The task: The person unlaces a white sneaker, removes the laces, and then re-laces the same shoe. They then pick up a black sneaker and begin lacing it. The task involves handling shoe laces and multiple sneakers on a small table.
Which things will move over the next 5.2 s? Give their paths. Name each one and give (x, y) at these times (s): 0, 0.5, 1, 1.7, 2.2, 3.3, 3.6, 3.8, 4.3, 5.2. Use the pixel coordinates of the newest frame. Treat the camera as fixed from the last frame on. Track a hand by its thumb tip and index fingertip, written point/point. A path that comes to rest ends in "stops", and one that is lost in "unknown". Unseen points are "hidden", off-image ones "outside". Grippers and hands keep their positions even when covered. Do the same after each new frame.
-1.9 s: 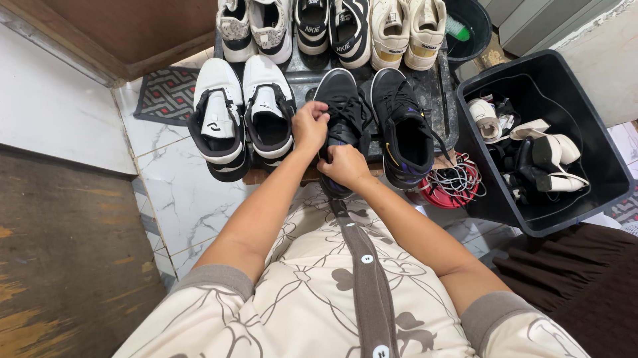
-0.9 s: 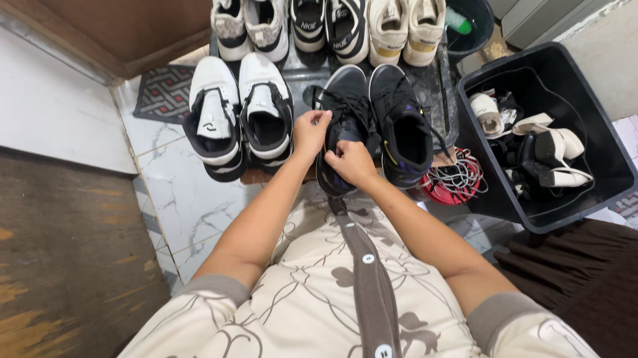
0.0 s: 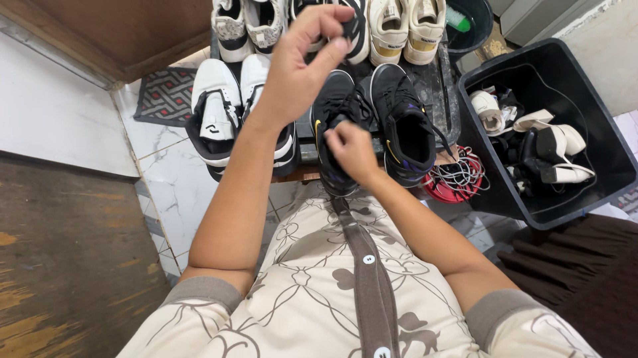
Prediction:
black shoelace: (339, 102) (340, 109) (342, 105) (355, 109) (359, 109) (349, 106) stops
left hand: (334, 50)/(329, 53) (343, 160)/(343, 162) (330, 106)/(329, 112) (345, 103)/(357, 98) (362, 113)/(362, 104) (339, 112)/(343, 110) (338, 102)/(342, 101) (350, 111)/(344, 107) (341, 81)/(343, 94) (358, 122)/(346, 112)
right hand: (329, 132)/(339, 137) (352, 127)/(352, 109) (336, 136)/(331, 113) (368, 128)/(367, 122) (361, 142)/(363, 130) (350, 135)/(352, 119) (351, 135)/(351, 118) (347, 129)/(351, 116) (352, 131)/(353, 120) (360, 92)/(360, 94)

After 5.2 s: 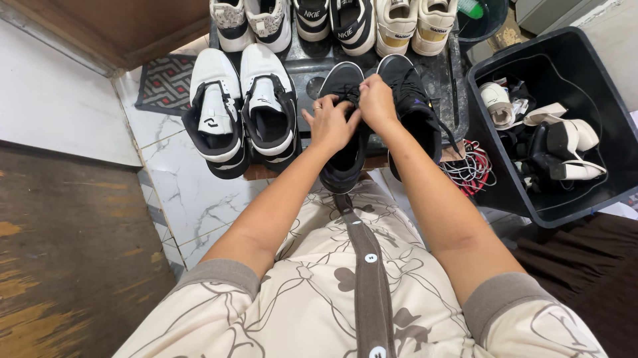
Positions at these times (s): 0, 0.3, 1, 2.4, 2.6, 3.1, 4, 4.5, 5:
black shoelace: (349, 97) (359, 94) (352, 89) (356, 97) (361, 90) (348, 72) (343, 107) stops
left hand: (361, 118)/(348, 107) (362, 126)/(352, 112) (354, 100)/(346, 95) (365, 126)/(342, 78) (359, 127)/(342, 93) (340, 53)/(346, 39) (333, 115)/(330, 108) (329, 119)/(328, 108) (327, 129)/(326, 113)
right hand: (363, 86)/(363, 88) (364, 63)/(363, 63) (361, 90)/(355, 84) (362, 101)/(366, 102) (373, 51)/(376, 51) (367, 58)/(371, 42) (350, 117)/(349, 100) (348, 103)/(343, 94) (335, 116)/(338, 111)

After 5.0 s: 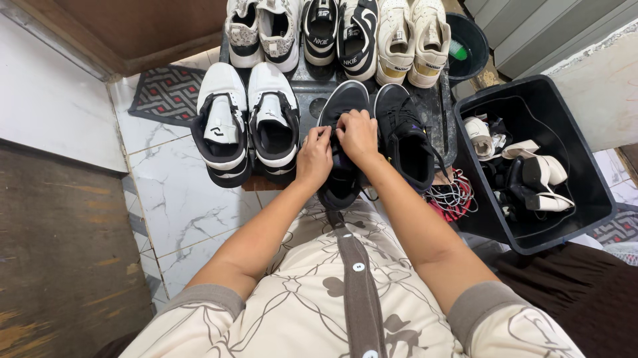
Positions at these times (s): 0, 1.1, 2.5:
black sneaker with yellow swoosh: (343, 143) (357, 140) (356, 147)
black shoelace: (341, 126) (362, 122) (363, 125)
right hand: (337, 132)/(340, 127) (378, 92)/(381, 92) (379, 86)/(374, 81)

